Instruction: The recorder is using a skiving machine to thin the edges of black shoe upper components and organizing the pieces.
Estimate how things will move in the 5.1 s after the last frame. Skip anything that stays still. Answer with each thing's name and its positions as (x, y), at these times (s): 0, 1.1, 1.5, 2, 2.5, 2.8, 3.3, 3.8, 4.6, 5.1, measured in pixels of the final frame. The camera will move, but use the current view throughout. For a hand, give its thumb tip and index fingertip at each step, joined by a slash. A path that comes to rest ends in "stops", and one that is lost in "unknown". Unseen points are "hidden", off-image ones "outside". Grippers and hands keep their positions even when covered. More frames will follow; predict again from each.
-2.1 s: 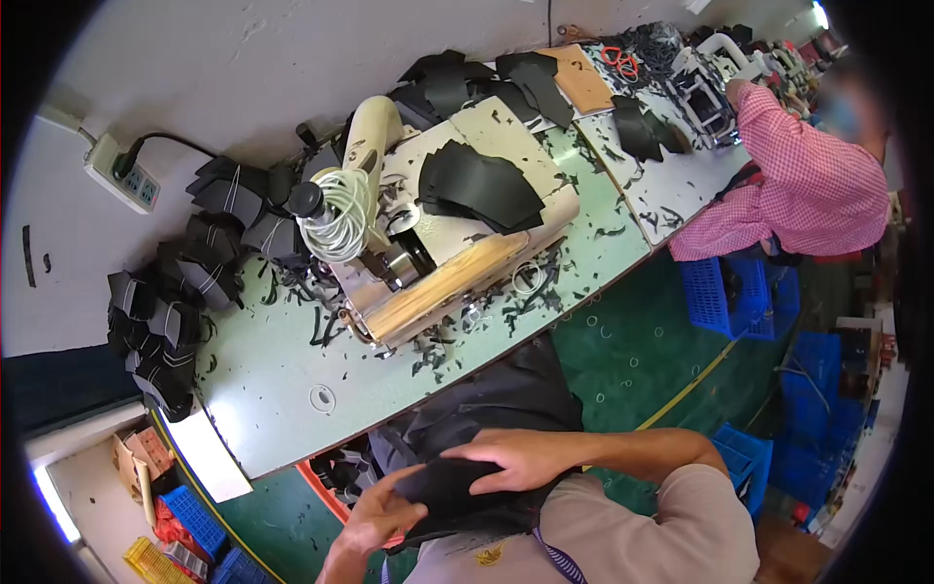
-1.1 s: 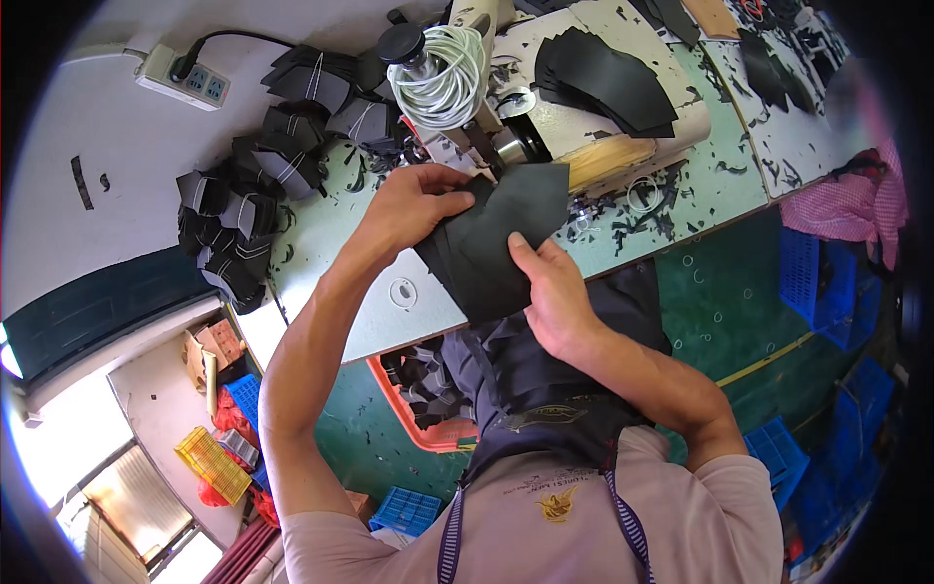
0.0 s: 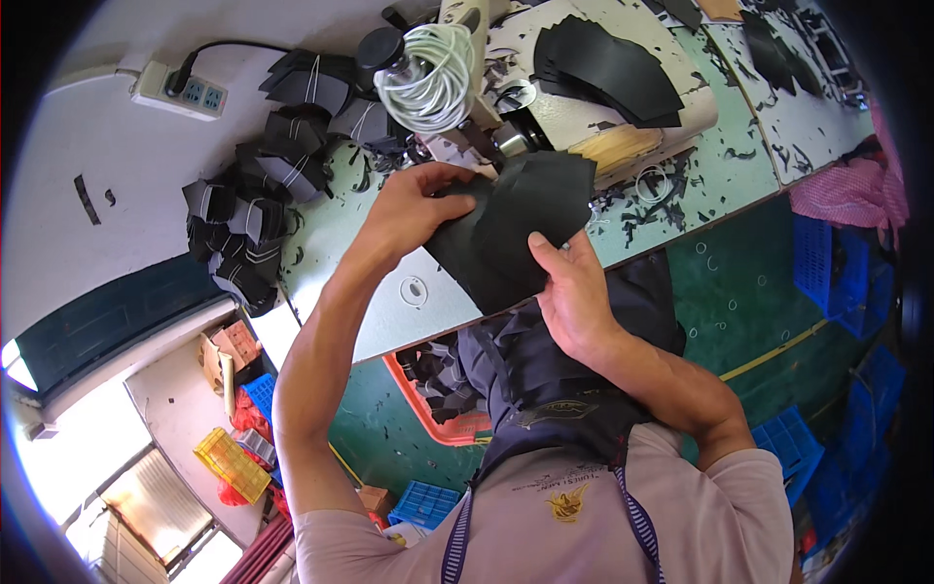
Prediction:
stack of black shoe upper pieces: (511, 229) (520, 219) (526, 213) (531, 217) (552, 205) (573, 376) (559, 394) (572, 350) (460, 216) (459, 222)
left hand: (468, 184)/(474, 177) (474, 178)/(474, 177) (464, 177)/(473, 171) (471, 193)/(474, 180) (491, 176)/(489, 176) (565, 341)/(559, 315) (542, 401)/(545, 359) (543, 337)/(547, 295) (457, 190)/(464, 180) (464, 188)/(466, 181)
right hand: (533, 234)/(532, 205) (539, 239)/(539, 216) (548, 234)/(554, 220) (553, 243)/(549, 218) (564, 233)/(559, 213) (592, 339)/(557, 310) (565, 387)/(550, 362) (569, 322)/(561, 287) (564, 170)/(539, 125) (579, 174)/(556, 153)

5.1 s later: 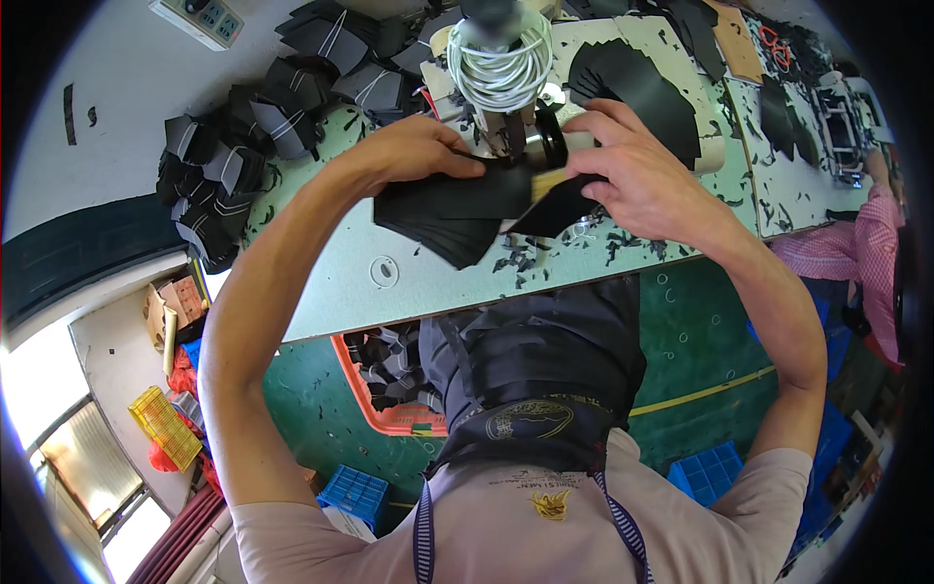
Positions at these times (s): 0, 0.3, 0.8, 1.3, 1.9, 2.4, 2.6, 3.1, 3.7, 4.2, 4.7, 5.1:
stack of black shoe upper pieces: (460, 207) (456, 206) (477, 202) (484, 205) (489, 203) (500, 201) (518, 195) (524, 194) (581, 240) (678, 140) (672, 74) (667, 87)
fanned pile of black shoe upper pieces: (636, 88) (636, 88) (636, 88) (636, 88) (636, 88) (636, 88) (636, 88) (636, 88) (636, 88) (636, 88) (664, 48) (667, 87)
left hand: (472, 175)/(472, 168) (462, 180)/(462, 172) (474, 177)/(471, 166) (474, 181)/(478, 171) (463, 181)/(463, 173) (471, 175)/(468, 166) (477, 183)/(476, 174) (473, 181)/(466, 177) (507, 198)/(518, 206) (646, 143)/(631, 135) (674, 111)/(627, 60) (643, 118)/(642, 43)
right hand: (590, 187)/(573, 162) (590, 174)/(567, 150) (586, 172)/(566, 148) (585, 175)/(559, 150) (600, 187)/(573, 163) (600, 183)/(572, 156) (590, 178)/(561, 151) (595, 183)/(570, 155) (647, 226)/(597, 207) (693, 143)/(676, 96) (696, 93)/(678, 66) (696, 53)/(676, 49)

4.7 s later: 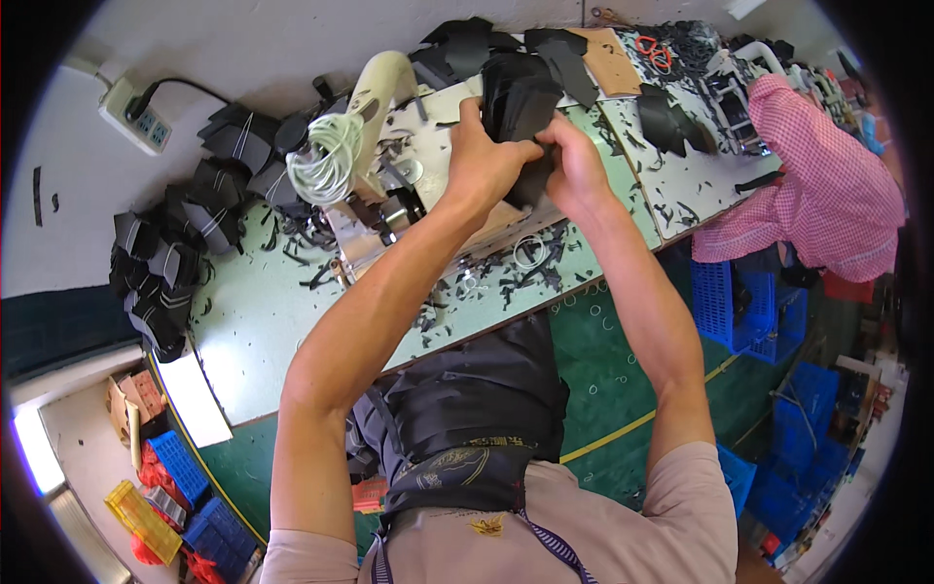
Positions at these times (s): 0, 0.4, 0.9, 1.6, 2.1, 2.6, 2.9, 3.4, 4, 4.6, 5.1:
stack of black shoe upper pieces: (520, 117) (517, 131) (533, 146) (378, 406) (376, 403) (362, 423) (369, 444) (281, 434) (344, 447) (136, 312) (136, 312)
fanned pile of black shoe upper pieces: (508, 95) (524, 131) hidden hidden hidden hidden hidden hidden hidden hidden hidden
banded bundle of black pieces: hidden hidden hidden hidden hidden hidden hidden hidden hidden (184, 292) (214, 264)
white rubber band: (531, 251) (531, 251) (527, 253) hidden hidden hidden hidden (347, 405) hidden hidden hidden
left hand: (526, 151)/(481, 117) (497, 167)/(486, 98) (503, 164)/(498, 129) (387, 414)/(386, 373) (372, 434)/(374, 370) (368, 454)/(376, 385) (344, 484)/(369, 407) (284, 454)/(304, 396) (362, 468)/(336, 427) (142, 311)/(144, 320) (240, 285)/(214, 286)
right hand: (543, 127)/(525, 108) (537, 89)/(523, 92) (539, 265)/(539, 259) (459, 320)/(462, 324) (418, 367)/(400, 343) (402, 369)/(378, 354) (383, 390)/(384, 388) (418, 354)/(443, 365) (363, 476)/(333, 441) (418, 398)/(413, 379) (413, 395)/(406, 375)

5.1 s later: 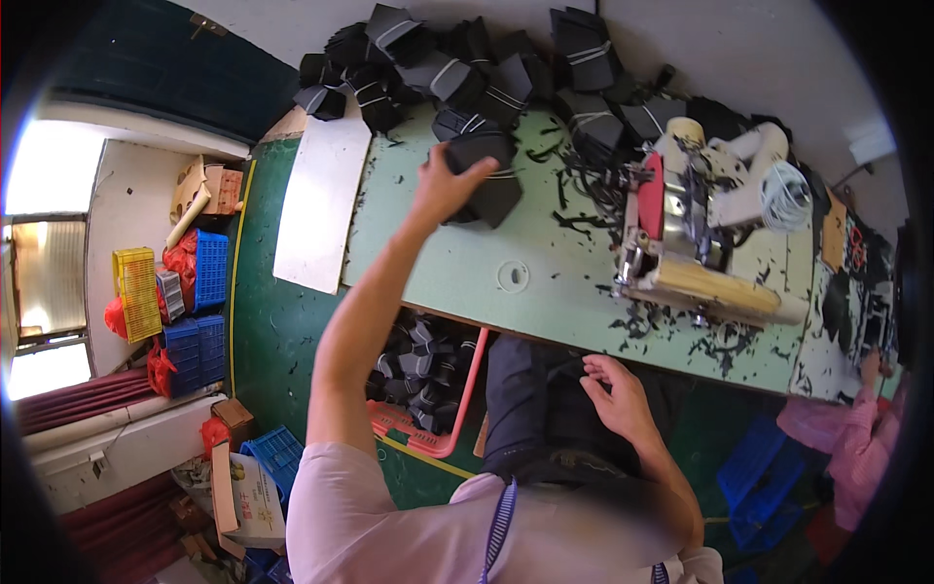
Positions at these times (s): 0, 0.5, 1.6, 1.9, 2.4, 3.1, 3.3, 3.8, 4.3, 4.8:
bundle of black shoe pieces: (486, 172) (571, 160) (582, 311) (582, 321) (592, 316) (592, 358) (559, 319) (563, 316) (522, 311) (498, 303)
banded bundle of black pieces: (464, 126) (487, 144) stops
white rubber band: (496, 174) (567, 162) (576, 316) (575, 326) (583, 335) (685, 326) (675, 317) hidden hidden hidden
left hand: (492, 166)/(443, 144) (571, 197)/(529, 159) (583, 360)/(546, 302) (579, 368)/(549, 304) (589, 357)/(560, 293) (583, 372)/(592, 353) (548, 319)/(569, 321) (553, 320)/(557, 303) (540, 336)/(532, 301) (499, 319)/(509, 296)
right hand: (586, 384)/(591, 362) (584, 394)/(587, 374) (602, 339)/(606, 338) (599, 346)/(604, 344) (607, 354)/(610, 358) (678, 321)/(672, 315) (665, 320)/(669, 325) (591, 323)/(596, 303) (532, 310)/(547, 309) (566, 281)/(571, 276)

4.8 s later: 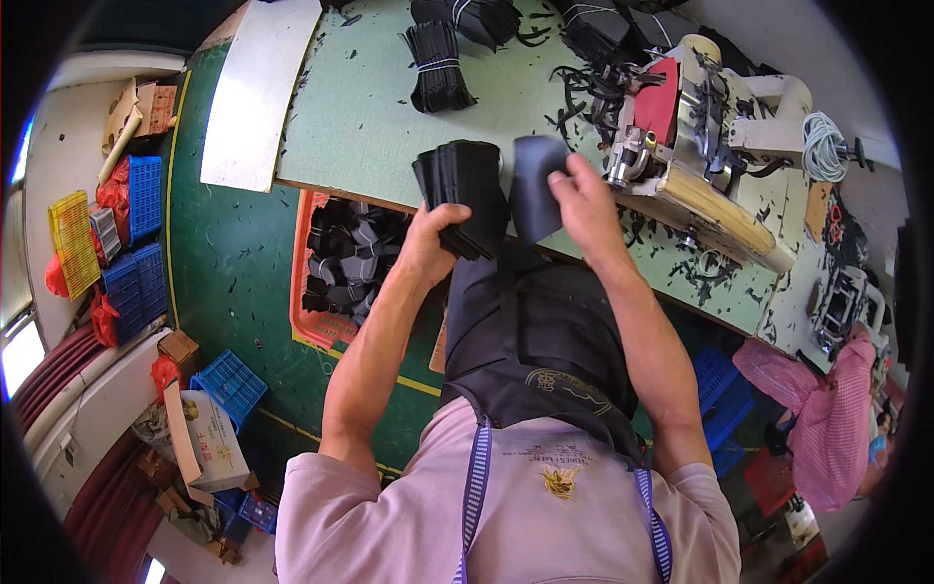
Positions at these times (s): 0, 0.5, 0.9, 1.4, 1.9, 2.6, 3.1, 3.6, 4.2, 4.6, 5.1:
bundle of black shoe pieces: (464, 194) (460, 192) (438, 187) (408, 203) (464, 190) (450, 190) (453, 185) (415, 194) (461, 183) (468, 180) (468, 180)
single black shoe piece: (537, 187) (563, 151) (563, 151) (563, 151) (563, 151) (563, 151) hidden hidden hidden hidden hidden
single black shoe piece: hidden hidden (484, 201) (489, 156) (496, 133) (496, 133) (496, 133) hidden hidden hidden hidden
single black shoe piece: hidden hidden hidden hidden hidden (504, 197) (562, 144) stops
single black shoe piece: hidden hidden hidden hidden hidden hidden hidden (494, 151) (503, 127) stops
left hand: (466, 212)/(477, 188) (454, 219)/(474, 187) (439, 234)/(471, 192) (411, 235)/(417, 197) (481, 232)/(475, 194) (475, 241)/(472, 196) (447, 217)/(461, 179) (437, 227)/(431, 192) (485, 222)/(476, 190) (494, 229)/(484, 196) (490, 219)/(484, 191)
right hand: (547, 175)/(552, 171) (485, 210)/(506, 182) (489, 219)/(517, 200) (492, 168)/(525, 148) (475, 213)/(504, 190) (520, 212)/(517, 192) (508, 190)/(530, 156) (495, 170)/(523, 157) (489, 203)/(500, 187) (493, 205)/(510, 186) (504, 198)/(516, 189)

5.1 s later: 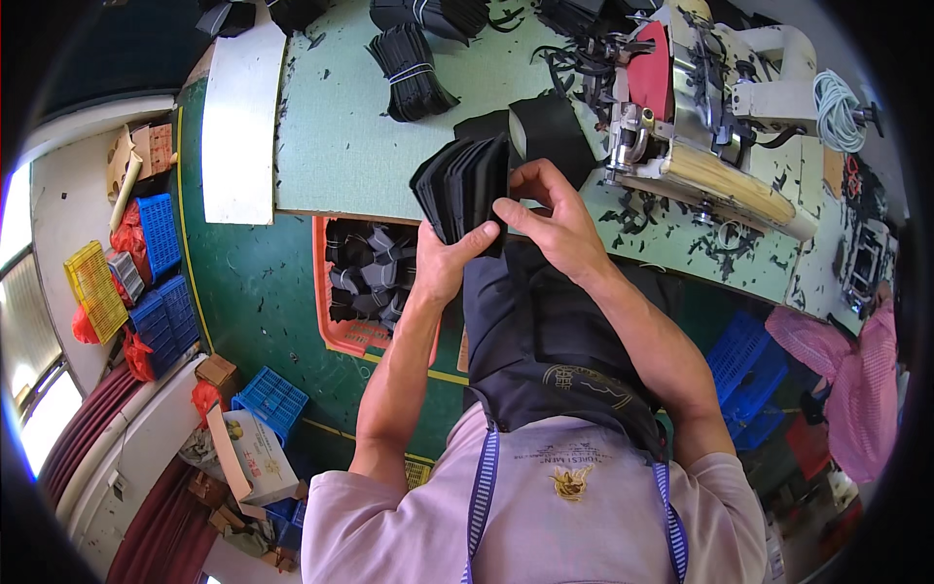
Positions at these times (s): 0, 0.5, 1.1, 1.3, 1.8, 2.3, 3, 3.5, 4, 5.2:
bundle of black shoe pieces: (461, 187) (447, 183) (428, 195) (444, 197) (442, 193) (401, 210) (411, 207) (410, 199) stops
single black shoe piece: hidden hidden hidden hidden hidden (475, 175) (486, 154) stops
single black shoe piece: hidden hidden hidden hidden hidden hidden (538, 158) (549, 136) (558, 167) (487, 193)
left hand: (490, 225)/(481, 194) (445, 209)/(451, 176) (463, 233)/(449, 203) (477, 233)/(464, 203) (447, 218)/(456, 182) (418, 227)/(422, 194) (425, 227)/(429, 195) (425, 222)/(430, 193) (424, 220)/(433, 192) (437, 222)/(437, 191)
right hand: (499, 202)/(513, 188) (507, 183)/(521, 162) (460, 218)/(488, 186) (469, 217)/(488, 196) (517, 174)/(532, 145) (497, 188)/(502, 179) (561, 168)/(567, 154) (566, 156)/(580, 137) (570, 186)/(566, 150) (511, 195)/(507, 176)

